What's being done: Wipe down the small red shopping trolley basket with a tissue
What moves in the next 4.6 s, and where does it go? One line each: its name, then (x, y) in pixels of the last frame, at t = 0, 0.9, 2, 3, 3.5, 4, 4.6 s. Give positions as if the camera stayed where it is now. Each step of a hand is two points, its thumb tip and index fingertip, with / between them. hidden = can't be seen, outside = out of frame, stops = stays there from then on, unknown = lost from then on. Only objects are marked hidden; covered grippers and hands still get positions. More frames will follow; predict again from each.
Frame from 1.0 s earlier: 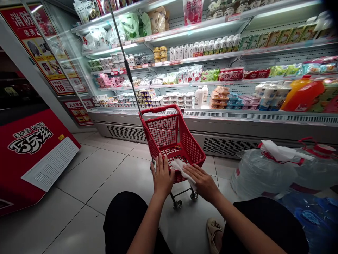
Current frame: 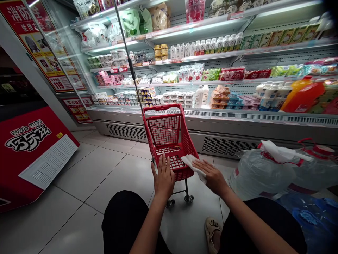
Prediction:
white tissue: (191, 164) (182, 164) (176, 159) (174, 160) (179, 149) (173, 159) (175, 168)
left hand: (171, 171)/(172, 156) (169, 180)/(174, 165) (167, 171)/(162, 158) (177, 175)/(167, 159) (174, 175)/(167, 159) (174, 174)/(167, 158) (174, 172)/(168, 157)
right hand: (202, 172)/(193, 164) (197, 168)/(185, 163) (189, 164)/(176, 158) (186, 169)/(173, 162) (189, 156)/(177, 150) (184, 162)/(171, 158) (183, 170)/(169, 166)

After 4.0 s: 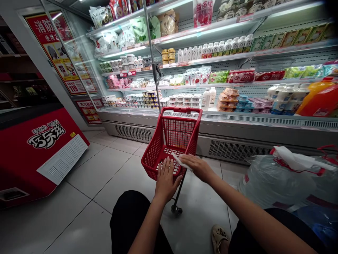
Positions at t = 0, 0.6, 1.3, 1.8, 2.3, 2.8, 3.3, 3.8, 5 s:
small red shopping trolley: (172, 144) (174, 145) (174, 144) (175, 146) (173, 145) (174, 146) (174, 147) (177, 149) (175, 153)
white tissue: (180, 161) (182, 171) (170, 165) (188, 149) (183, 148) (172, 159) (178, 156) (188, 150) (200, 143)
left hand: (181, 176)/(174, 160) (181, 175)/(175, 159) (174, 175)/(165, 159) (161, 175)/(166, 160) (165, 176)/(168, 160) (167, 179)/(169, 162) (167, 182)/(169, 163) (175, 175)/(175, 159) (184, 172)/(186, 156)
right hand: (191, 165)/(178, 160) (190, 173)/(176, 168) (180, 174)/(168, 170) (196, 157)/(186, 151) (192, 156)/(181, 150) (179, 170)/(168, 163) (185, 165)/(175, 158) (196, 162)/(186, 153) (208, 155)/(197, 148)

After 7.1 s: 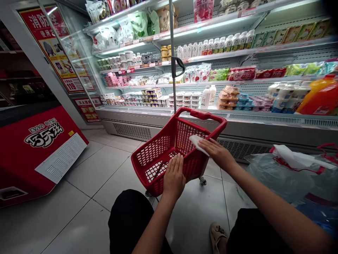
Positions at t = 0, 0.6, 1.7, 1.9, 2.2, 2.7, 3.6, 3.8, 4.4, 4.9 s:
small red shopping trolley: (174, 151) (174, 148) (179, 145) (181, 145) (187, 145) (189, 144) (184, 144) stops
white tissue: (198, 143) (189, 146) (180, 156) (183, 159) (200, 150) (199, 163) (208, 166) (191, 170) (208, 165) (211, 167)
left hand: (180, 174)/(182, 157) (177, 175)/(178, 156) (172, 174)/(175, 160) (179, 175)/(182, 161) (182, 176)/(187, 163) (183, 172)/(188, 159) (183, 176)/(185, 160) (187, 176)/(190, 161) (195, 178)/(195, 163) (189, 168)/(189, 152)
right hand: (208, 151)/(196, 145) (200, 155)/(189, 148) (191, 167)/(180, 158) (196, 169)/(184, 162) (214, 163)/(200, 152) (216, 177)/(203, 167) (223, 183)/(210, 167) (202, 184)/(191, 170) (221, 181)/(209, 166) (229, 186)/(214, 170)

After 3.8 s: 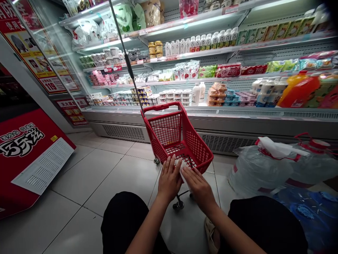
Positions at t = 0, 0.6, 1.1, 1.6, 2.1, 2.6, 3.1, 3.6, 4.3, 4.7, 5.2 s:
small red shopping trolley: (174, 141) (173, 143) (173, 142) (175, 143) (179, 146) (181, 147) (183, 149) (185, 151) (189, 154) (185, 151) (182, 150)
white tissue: (183, 169) (199, 162) (202, 164) (205, 159) (208, 156) (218, 157) (187, 153) (180, 154) (166, 148) (202, 157) (186, 155)
left hand: (179, 175)/(182, 160) (188, 176)/(187, 161) (181, 167)/(180, 151) (196, 167)/(194, 151) (190, 162)/(192, 148) (181, 159)/(187, 146) (183, 165)/(185, 148) (173, 163)/(177, 147) (168, 160)/(172, 144) (165, 163)/(171, 147) (173, 164)/(180, 150)
right hand: (194, 182)/(182, 169) (212, 177)/(200, 163) (219, 181)/(205, 167) (220, 177)/(209, 161) (217, 168)/(210, 153) (232, 170)/(221, 155) (198, 165)/(189, 151) (189, 164)/(180, 150) (172, 162)/(165, 148) (214, 173)/(202, 158) (197, 166)/(186, 153)

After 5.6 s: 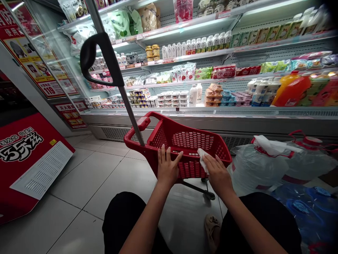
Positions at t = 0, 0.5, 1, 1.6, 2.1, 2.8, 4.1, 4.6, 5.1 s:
small red shopping trolley: (176, 149) (174, 149) (173, 148) (166, 147) (164, 149) (164, 147) (166, 144) (164, 144) (163, 146)
white tissue: (203, 157) (200, 158) (186, 156) (197, 166) (184, 179) (180, 177) (181, 165) (190, 163) (191, 156)
left hand: (175, 166)/(182, 151) (169, 164)/(178, 152) (170, 164)/(176, 152) (184, 170)/(183, 152) (178, 168)/(171, 154) (170, 167)/(169, 152) (176, 172)/(176, 158) (172, 173)/(174, 160) (176, 183)/(179, 167)
right hand: (211, 169)/(201, 155) (213, 169)/(201, 156) (196, 167)/(185, 155) (209, 175)/(197, 160) (198, 189)/(183, 179) (193, 185)/(179, 177) (195, 177)/(182, 167) (203, 170)/(191, 161) (209, 163)/(195, 154)

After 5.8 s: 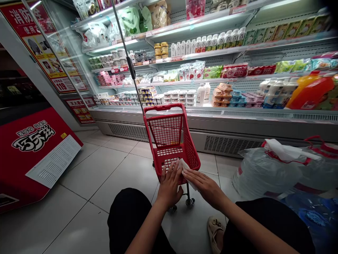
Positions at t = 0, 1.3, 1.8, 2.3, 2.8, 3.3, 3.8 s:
small red shopping trolley: (170, 143) (170, 143) (171, 143) (170, 143) (171, 145) (176, 144) (182, 145)
white tissue: (186, 169) (194, 165) (186, 174) (193, 170) (192, 162) (179, 183) (189, 162)
left hand: (182, 186)/(183, 167) (180, 187)/(183, 172) (179, 187)/(185, 170) (179, 187)/(188, 171) (168, 182)/(178, 175) (173, 171)/(169, 157) (169, 171)/(166, 156)
right hand: (198, 183)/(184, 174) (210, 173)/(197, 165) (195, 177)/(184, 165) (206, 177)/(193, 169) (204, 166)/(191, 161) (185, 189)/(171, 185) (198, 169)/(187, 160)

